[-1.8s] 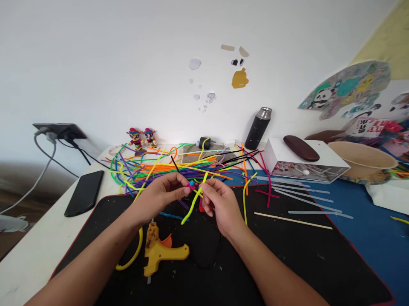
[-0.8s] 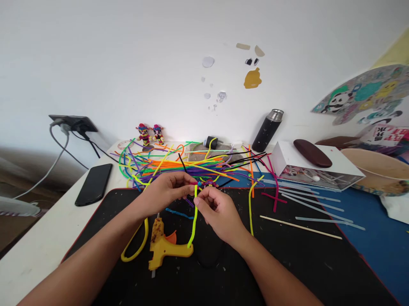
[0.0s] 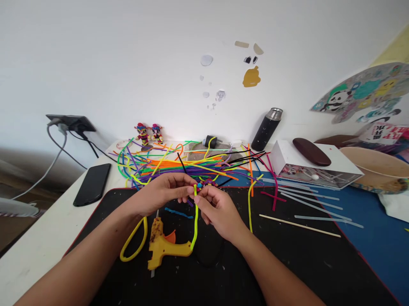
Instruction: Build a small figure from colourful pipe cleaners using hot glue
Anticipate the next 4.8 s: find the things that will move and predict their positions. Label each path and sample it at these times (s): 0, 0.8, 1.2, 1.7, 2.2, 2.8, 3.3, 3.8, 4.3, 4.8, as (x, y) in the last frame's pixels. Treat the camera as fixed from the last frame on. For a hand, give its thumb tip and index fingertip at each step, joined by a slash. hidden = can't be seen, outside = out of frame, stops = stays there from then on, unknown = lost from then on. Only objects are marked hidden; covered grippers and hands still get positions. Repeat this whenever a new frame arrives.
small pink and blue pipe cleaner figure: (196, 184) (196, 186) (196, 186) (195, 183) (197, 184) (197, 184) (197, 185) (193, 191) (184, 208) (185, 215)
neon yellow pipe cleaner: (196, 215) (197, 215) (200, 216) (202, 215) (206, 214) (208, 215) (208, 215) (202, 214) (192, 222) (187, 212)
left hand: (197, 190)/(197, 189) (198, 188)/(194, 189) (198, 187)/(194, 188) (198, 184)/(193, 187) (198, 185)/(195, 187) (199, 185)/(194, 187) (197, 185)/(193, 186) (193, 191)/(190, 192) (185, 210)/(183, 208) (184, 219)/(181, 220)
right hand: (191, 196)/(197, 203) (192, 196)/(198, 203) (193, 195)/(198, 202) (193, 194)/(197, 201) (195, 193)/(199, 200) (198, 193)/(199, 200) (197, 193)/(198, 201) (192, 198)/(193, 204) (182, 216)/(186, 221) (191, 212)/(192, 215)

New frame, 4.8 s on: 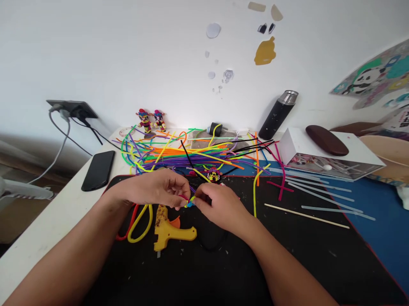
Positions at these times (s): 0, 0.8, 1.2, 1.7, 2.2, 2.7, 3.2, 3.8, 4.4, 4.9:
small pink and blue pipe cleaner figure: (189, 202) (191, 199) (192, 193) (195, 185) (197, 180) (196, 181) (194, 184) stops
neon yellow pipe cleaner: (191, 200) (194, 196) (193, 193) (195, 185) (202, 199) (202, 198) (194, 184) stops
left hand: (188, 207)/(185, 207) (185, 200)/(183, 201) (189, 193)/(186, 194) (197, 188)/(193, 186) (199, 181)/(194, 183) (197, 182)/(192, 185) (195, 183)/(192, 187) (196, 184)/(192, 190) stops
right hand: (195, 200)/(196, 202) (196, 197)/(198, 201) (195, 197)/(196, 201) (196, 192)/(197, 196) (196, 187)/(197, 193) (194, 188)/(198, 193) (195, 188)/(197, 186) (195, 189)/(192, 182) stops

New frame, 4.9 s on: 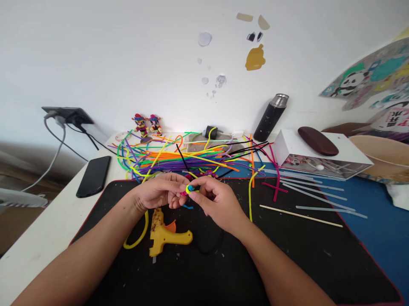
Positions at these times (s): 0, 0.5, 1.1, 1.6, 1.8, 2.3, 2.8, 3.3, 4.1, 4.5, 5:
small pink and blue pipe cleaner figure: (189, 190) (187, 190) (187, 191) (188, 191) (187, 191) (187, 192) (187, 191) (188, 187) (191, 181) (174, 160) (158, 151)
neon yellow pipe cleaner: (188, 190) (187, 191) (187, 192) (187, 193) (187, 193) (188, 193) (189, 192) (192, 187) (197, 183) (190, 157) (175, 144)
left hand: (187, 189)/(188, 195) (187, 189)/(188, 196) (186, 190)/(189, 196) (186, 190)/(188, 195) (186, 190)/(189, 195) (187, 188)/(189, 194) (187, 186)/(187, 193) (189, 183)/(188, 187) (193, 179)/(192, 181) (176, 158)/(174, 162) (159, 147)/(159, 151)
right hand: (190, 193)/(187, 188) (189, 194)/(187, 189) (190, 194)/(187, 189) (189, 194)/(186, 189) (189, 195)/(186, 190) (190, 194)/(186, 190) (190, 194)/(188, 190) (192, 189)/(193, 186) (197, 186)/(195, 185) (172, 218)/(173, 206) (156, 255)/(161, 232)

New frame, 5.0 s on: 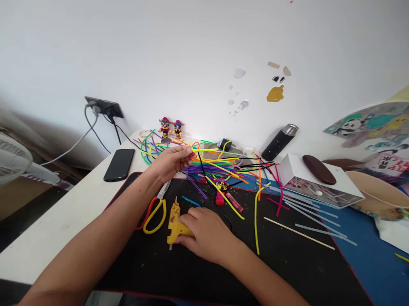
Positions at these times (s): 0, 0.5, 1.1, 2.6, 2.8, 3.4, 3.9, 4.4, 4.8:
small pink and blue pipe cleaner figure: (192, 154) (175, 135) (154, 123) (195, 149) (205, 159) (199, 149) (197, 151) (199, 157) (201, 162)
neon yellow pipe cleaner: (207, 150) (189, 131) (169, 116) (211, 145) (218, 154) (212, 147) (208, 149) (213, 157) (212, 166)
scissors with red and yellow handles: (155, 210) (155, 210) (148, 197) (198, 180) (201, 190) (218, 199) (212, 205) (213, 204) (212, 201)
left hand: (196, 151)/(191, 154) (175, 134)/(173, 137) (155, 122)/(156, 126) (198, 145)/(195, 152) (206, 154)/(202, 159) (201, 148)/(197, 151) (198, 149)/(194, 153) (202, 155)/(197, 155) (206, 161)/(200, 158)
right hand: (174, 242)/(178, 224) (136, 236)/(142, 220) (132, 223)/(136, 214) (207, 189)/(201, 192) (198, 192)/(202, 187) (217, 191)/(210, 186) (217, 201)/(200, 192) (200, 197)/(204, 187) (202, 198)/(207, 184)

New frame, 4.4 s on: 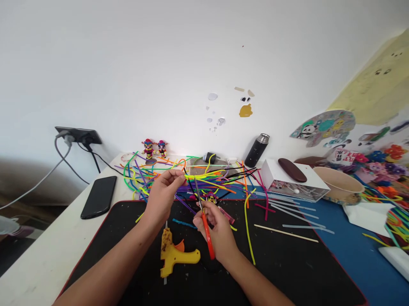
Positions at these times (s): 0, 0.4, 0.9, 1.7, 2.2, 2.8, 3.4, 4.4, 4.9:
small pink and blue pipe cleaner figure: (185, 178) (188, 183) (189, 186) (190, 187) (195, 193) (205, 196) (212, 202) (215, 208) (213, 209)
neon yellow pipe cleaner: (199, 176) (198, 185) (199, 191) (198, 192) (201, 197) hidden hidden hidden hidden
scissors with red and yellow handles: (204, 223) (203, 220) (206, 219) (205, 216) (212, 218) (250, 231) (263, 235) stops
left hand: (188, 176)/(184, 176) (192, 181)/(186, 179) (196, 186)/(189, 183) (196, 189)/(189, 182) (199, 190)/(191, 185) (208, 193)/(200, 189) (213, 200)/(206, 195) (219, 204)/(212, 201) (216, 209)/(212, 206)
right hand: (191, 218)/(195, 205) (194, 218)/(197, 203) (195, 216)/(199, 203) (200, 214)/(198, 206) (203, 210)/(201, 207) (244, 229)/(245, 220) (231, 217)/(227, 213) (215, 207)/(214, 210) (214, 207)/(213, 211)

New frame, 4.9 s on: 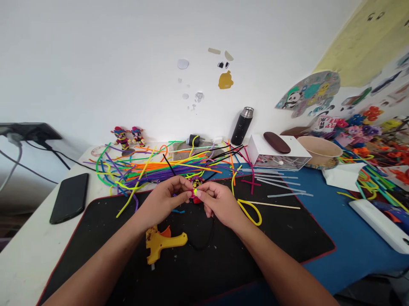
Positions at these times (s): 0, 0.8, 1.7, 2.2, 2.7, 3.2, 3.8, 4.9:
small pink and blue pipe cleaner figure: (194, 193) (194, 191) (193, 188) (194, 191) (193, 192) (195, 192) (194, 192) (196, 168)
left hand: (195, 193)/(193, 190) (193, 190)/(191, 188) (192, 188)/(190, 187) (195, 191)/(191, 188) (193, 191)/(189, 189) (194, 193)/(191, 192) (196, 193)/(191, 191) (197, 169)/(191, 169)
right hand: (194, 191)/(196, 195) (195, 188)/(193, 189) (197, 188)/(194, 188) (194, 193)/(193, 189) (193, 194)/(193, 193) (195, 191)/(195, 194) (194, 192)/(197, 196) (208, 165)/(200, 171)

